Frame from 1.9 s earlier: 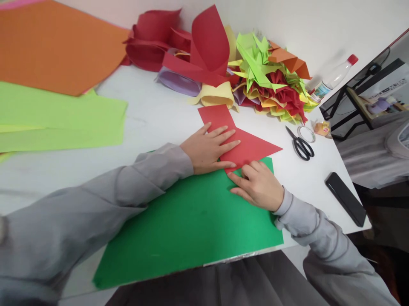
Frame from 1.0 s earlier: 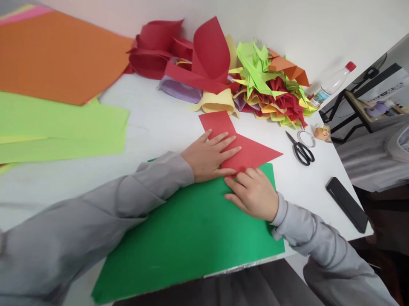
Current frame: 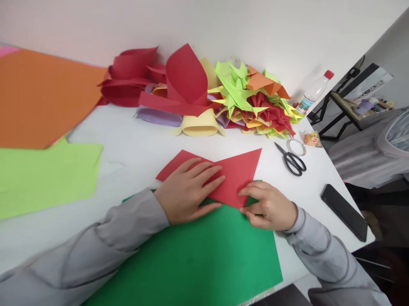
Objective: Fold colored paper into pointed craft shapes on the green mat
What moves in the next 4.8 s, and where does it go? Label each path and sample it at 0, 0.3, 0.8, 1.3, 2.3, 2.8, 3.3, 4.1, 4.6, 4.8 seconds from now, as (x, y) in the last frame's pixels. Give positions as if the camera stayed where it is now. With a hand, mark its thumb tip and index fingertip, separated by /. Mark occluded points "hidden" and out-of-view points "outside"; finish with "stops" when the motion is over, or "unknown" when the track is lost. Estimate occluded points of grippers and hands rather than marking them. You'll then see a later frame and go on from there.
folded red paper sheet: (220, 177) (209, 181) (209, 179) (212, 178) (213, 176) (212, 177) (213, 177) stops
left hand: (221, 204)/(225, 182) (229, 237)/(237, 213) (225, 228)/(236, 210) (223, 229)/(235, 205) (221, 226)/(236, 205) (214, 210)/(227, 207) (209, 211)/(225, 206) (197, 204)/(214, 204) (204, 216)/(222, 202) (206, 216)/(222, 203)
right hand: (243, 214)/(245, 216) (246, 211)/(244, 213) (243, 213)/(241, 213) (246, 209)/(245, 211) (242, 206)/(243, 202) (238, 203)/(243, 201) (236, 209)/(237, 202) (239, 207)/(238, 208) (240, 205)/(235, 200) (231, 210)/(226, 201)

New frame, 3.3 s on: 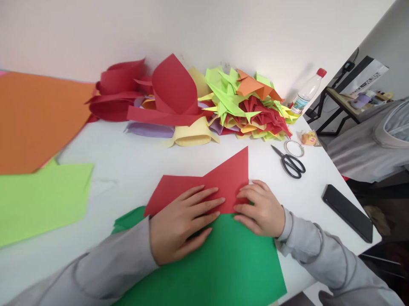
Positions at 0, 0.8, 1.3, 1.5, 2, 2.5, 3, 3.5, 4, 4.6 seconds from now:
folded red paper sheet: (208, 188) (209, 190) (211, 189) (211, 190) (210, 191) (209, 193) (209, 192) (212, 190) (218, 186) (225, 190)
left hand: (206, 224)/(223, 217) (193, 218)/(211, 216) (201, 230)/(219, 213) (203, 229)/(220, 213) (188, 226)/(207, 221) (164, 225)/(184, 214) (179, 236)/(196, 223) (166, 225)/(180, 218) (169, 227)/(193, 217) (183, 232)/(201, 224)
right hand: (234, 220)/(234, 212) (236, 217)/(236, 218) (237, 215)/(233, 210) (228, 222)/(223, 212) (232, 216)/(229, 213) (233, 216)/(229, 214) (234, 215)/(233, 216) (229, 213)/(227, 203) (211, 209)/(215, 205) (202, 223)/(208, 225)

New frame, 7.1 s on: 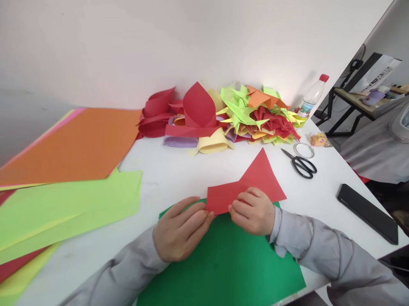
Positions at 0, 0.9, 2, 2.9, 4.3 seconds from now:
left hand: (206, 219)/(213, 220) (210, 230)/(225, 224) (212, 221)/(218, 222) (210, 217)/(214, 221) (211, 227)/(222, 221)
right hand: (230, 209)/(234, 214) (226, 216)/(230, 219) (228, 213)/(234, 218) (231, 211)/(235, 215) (226, 218)/(230, 221)

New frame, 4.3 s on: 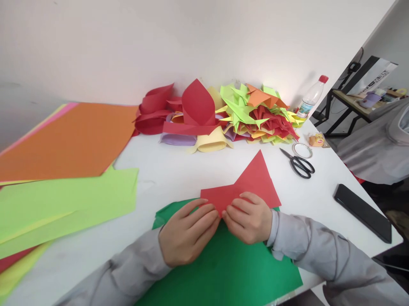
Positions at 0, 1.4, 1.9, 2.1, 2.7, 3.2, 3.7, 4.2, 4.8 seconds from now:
folded red paper sheet: (240, 191) (215, 191) (211, 194) (209, 195) (199, 189) (195, 189) (199, 189) (202, 193) (217, 182)
left hand: (209, 226)/(221, 221) (202, 211)/(212, 211) (207, 218)/(221, 214) (210, 221)/(221, 216) (202, 210)/(213, 208) (198, 206)/(207, 205) (203, 209)/(211, 207) (217, 217)/(225, 214) (202, 201)/(205, 203)
right hand: (225, 217)/(229, 221) (234, 202)/(237, 205) (229, 213)/(233, 214) (227, 216)/(231, 217) (234, 204)/(236, 205) (244, 192)/(246, 196) (232, 207)/(231, 205) (228, 212)/(229, 213) (246, 191)/(244, 191)

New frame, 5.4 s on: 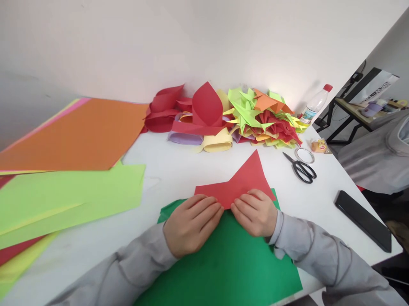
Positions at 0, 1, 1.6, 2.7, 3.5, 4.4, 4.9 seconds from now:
folded red paper sheet: (233, 190) (245, 183) (244, 183) (231, 192) (217, 186) (219, 187) (221, 191)
left hand: (216, 214)/(223, 213) (203, 201)/(208, 202) (202, 199)/(208, 200) (217, 221)/(228, 217) (203, 206)/(213, 205) (204, 209)/(214, 207) (217, 222)/(228, 216)
right hand: (235, 211)/(231, 210) (245, 200)/(240, 199) (244, 199)/(240, 199) (229, 214)/(228, 214) (246, 195)/(246, 196) (238, 204)/(236, 201) (231, 216)/(230, 215)

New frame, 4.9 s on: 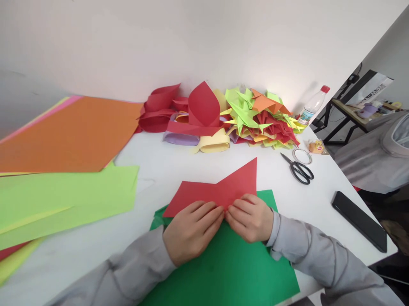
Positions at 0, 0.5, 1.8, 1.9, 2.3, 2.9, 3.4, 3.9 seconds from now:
folded red paper sheet: (219, 193) (219, 192) (233, 180) (233, 179) (219, 191) (204, 192) (198, 188) (214, 184)
left hand: (214, 225)/(225, 218) (213, 214)/(217, 213) (182, 191)/(190, 193) (180, 190)/(189, 191) (213, 215)/(221, 211) (205, 213)/(216, 209) (201, 208)/(210, 205) (198, 208)/(208, 205)
right hand: (228, 219)/(227, 218) (235, 210)/(231, 209) (251, 193)/(243, 192) (251, 193)/(243, 192) (233, 211)/(229, 210) (237, 208)/(235, 206) (240, 204)/(236, 199) (248, 191)/(241, 189)

